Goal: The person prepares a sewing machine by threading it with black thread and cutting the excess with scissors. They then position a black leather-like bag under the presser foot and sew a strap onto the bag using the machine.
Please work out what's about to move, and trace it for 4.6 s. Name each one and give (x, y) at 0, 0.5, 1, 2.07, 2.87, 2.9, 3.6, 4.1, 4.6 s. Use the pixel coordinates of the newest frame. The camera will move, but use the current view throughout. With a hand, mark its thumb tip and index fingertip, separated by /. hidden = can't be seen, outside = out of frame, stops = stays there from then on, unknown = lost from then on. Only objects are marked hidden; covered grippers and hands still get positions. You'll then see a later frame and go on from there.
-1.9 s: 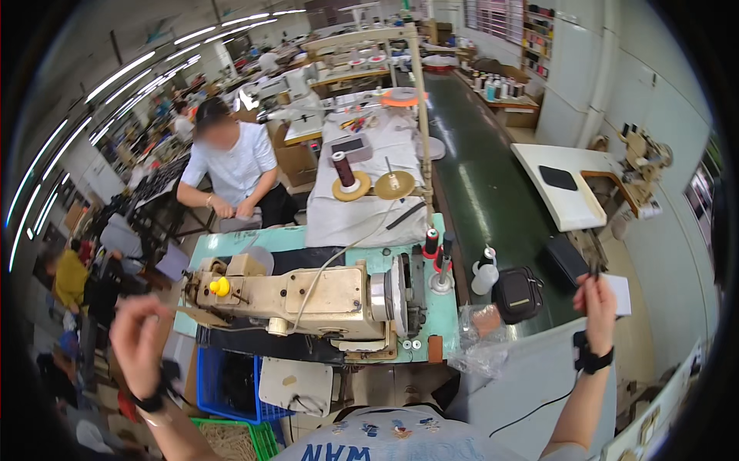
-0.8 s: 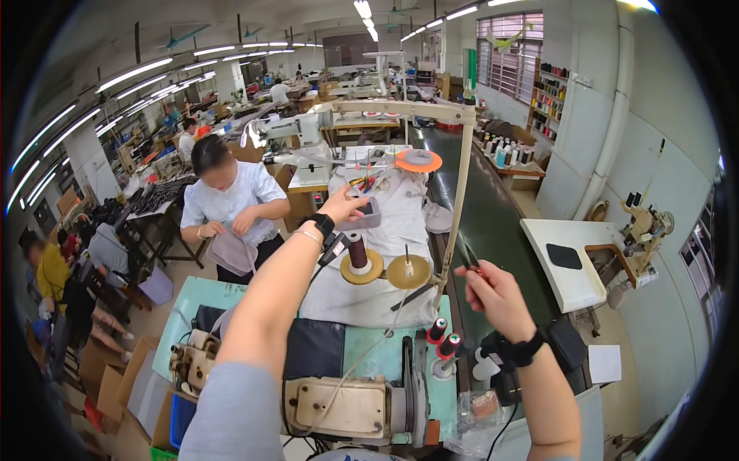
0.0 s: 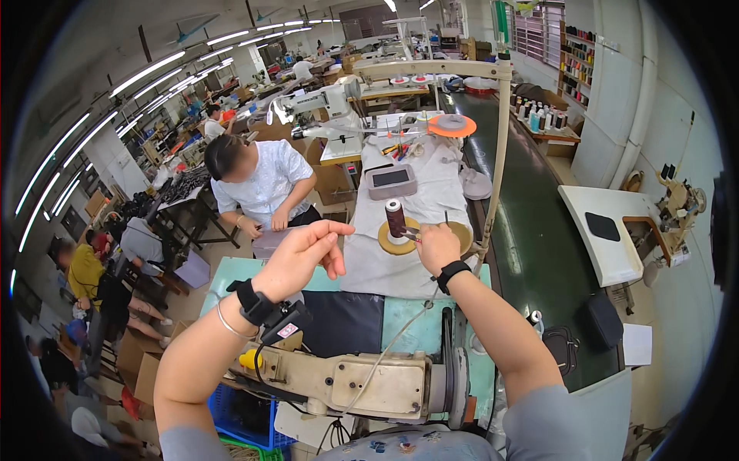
red thread snips: (410, 234) (402, 233) (395, 232) (537, 202) (565, 245) (566, 246) (580, 272) (499, 187) (455, 218)
maroon thread spool: (395, 220) (395, 220) (396, 217) (525, 228) (549, 307) stops
black thread spool: (533, 318) (533, 318) (533, 318) (533, 318) (533, 318) (533, 318) (561, 277) (440, 226) (424, 217)
left hand: (335, 234)/(354, 232) (322, 255)/(342, 250) (324, 260)/(343, 254) (274, 324)/(291, 321) (268, 334)/(280, 336) (268, 335)/(280, 338) (321, 324)/(337, 321) (342, 248)/(358, 249) (333, 273)/(341, 281)
right hand: (418, 242)/(424, 233) (405, 229)/(408, 231) (401, 233)/(404, 232) (526, 220)/(542, 195) (549, 306)/(560, 295) (548, 306)/(560, 294) (571, 276)/(579, 270) (477, 209)/(467, 200) (444, 181)/(445, 192)

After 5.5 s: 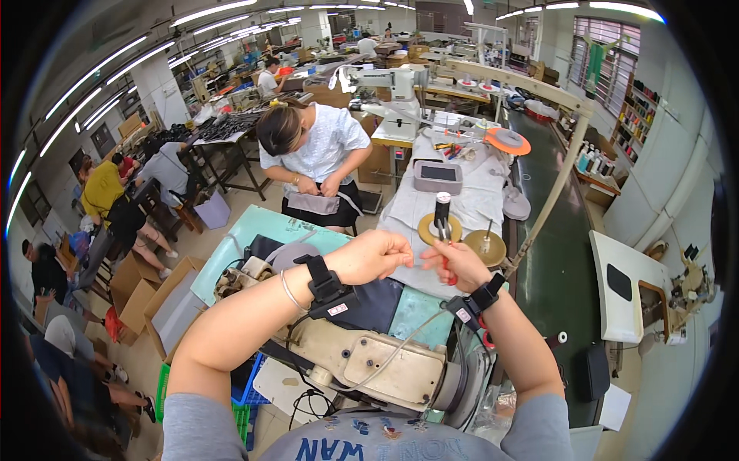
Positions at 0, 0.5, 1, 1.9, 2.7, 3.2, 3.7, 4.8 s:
red thread snips: (445, 248) (466, 244) (484, 223) (450, 191) (428, 206) (425, 214) (464, 224) (480, 211)
left hand: (408, 260)/(406, 269) (427, 282)/(428, 288) (436, 234)/(465, 186) (414, 199)/(413, 201) (414, 197)/(420, 200) (412, 194)/(413, 193) (419, 196)/(416, 194) (405, 203)/(401, 193)
right hand: (436, 239)/(427, 257) (446, 235)/(434, 241) (461, 235)/(453, 241) (427, 205)/(415, 200) (424, 211)/(427, 203) (428, 214)/(423, 201) (467, 188)/(466, 190) (455, 215)/(450, 219)

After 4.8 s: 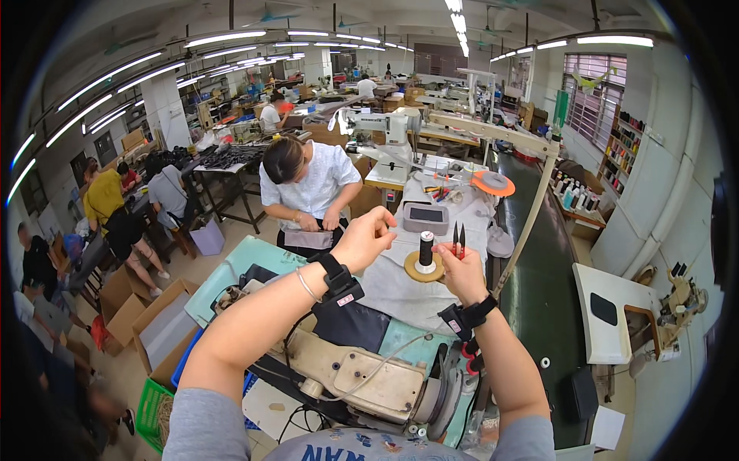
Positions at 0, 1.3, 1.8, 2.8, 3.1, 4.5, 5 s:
red thread snips: (458, 244) outside hidden hidden hidden (303, 375) (301, 373)
white square stool: (275, 413) (275, 413) (275, 413) (280, 454) outside hidden (231, 433)
left hand: (392, 237)/(389, 228) (162, 359)/(165, 348) outside outside outside (220, 410)/(220, 410) (171, 445)/(171, 446)
right hand: (436, 248)/(431, 252) outside outside (351, 448)/(358, 442) (340, 440)/(344, 434) (310, 383)/(312, 373) (355, 434)/(359, 429)

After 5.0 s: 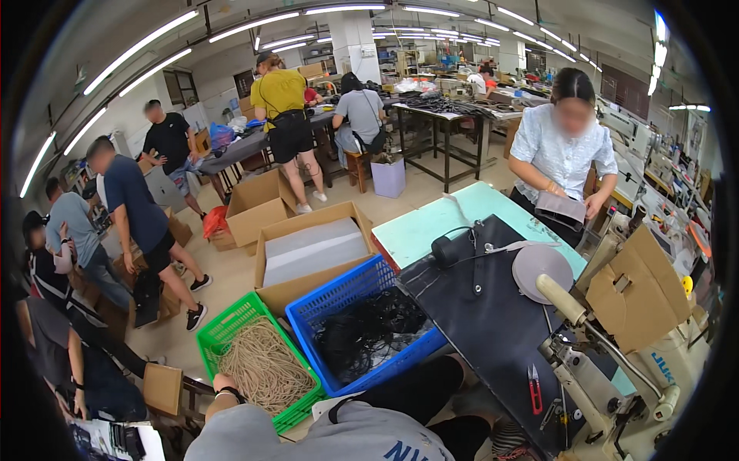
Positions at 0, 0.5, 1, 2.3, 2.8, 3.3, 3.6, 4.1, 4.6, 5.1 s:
left hand: (228, 379)/(227, 379) (178, 264)/(175, 266) (454, 229)/(461, 222) (464, 353)/(478, 331) unknown

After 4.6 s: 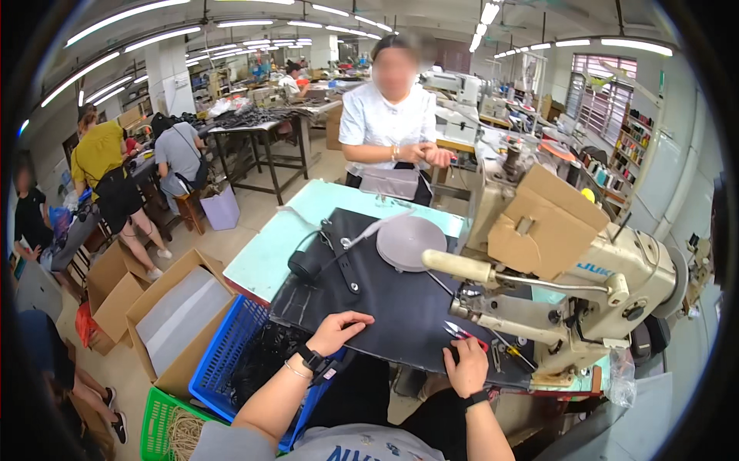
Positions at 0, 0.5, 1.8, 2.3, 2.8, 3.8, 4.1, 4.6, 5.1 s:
left hand: (364, 326)/(371, 321) (367, 334)/(372, 328) (359, 338)/(365, 331) (360, 334)/(366, 329) (361, 331)/(366, 327) (379, 353)/(382, 339) (426, 330)/(431, 306) (448, 304)/(445, 285) (456, 288)/(457, 279)

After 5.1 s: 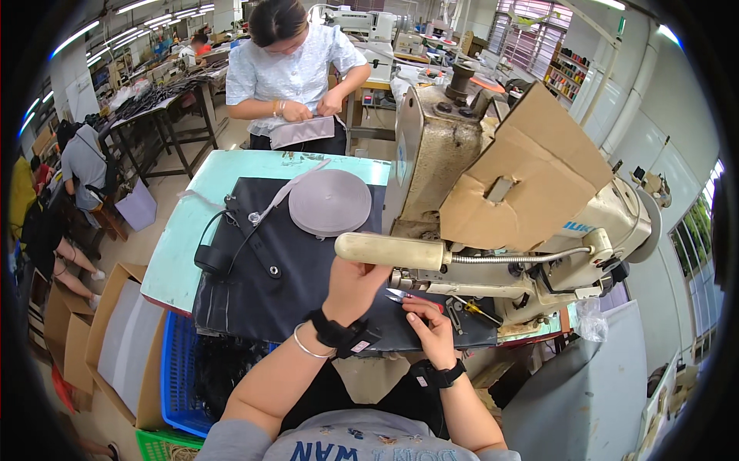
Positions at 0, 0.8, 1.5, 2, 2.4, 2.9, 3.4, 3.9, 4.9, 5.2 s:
brown cardboard shield: (525, 175) (525, 175) (525, 175) (525, 175) (525, 175) (525, 175) (525, 175) (487, 157) (450, 152) (450, 152)
left hand: (393, 258)/(391, 246) (320, 253)/(331, 245) (336, 312)/(341, 318) (218, 399)/(222, 402) (208, 415)/(210, 419) (341, 338)/(353, 319) (343, 319)/(354, 313) (339, 340)/(348, 331) (323, 343)/(332, 339) (307, 337)/(315, 335)
right hand: (408, 317)/(405, 307) (408, 316)/(405, 307) (401, 321)/(400, 315) (369, 307)/(364, 280) (367, 299)/(357, 290) (323, 379)/(318, 374) (506, 309)/(512, 292) (585, 176)/(576, 170) (426, 315)/(432, 305) (424, 318)/(428, 314)

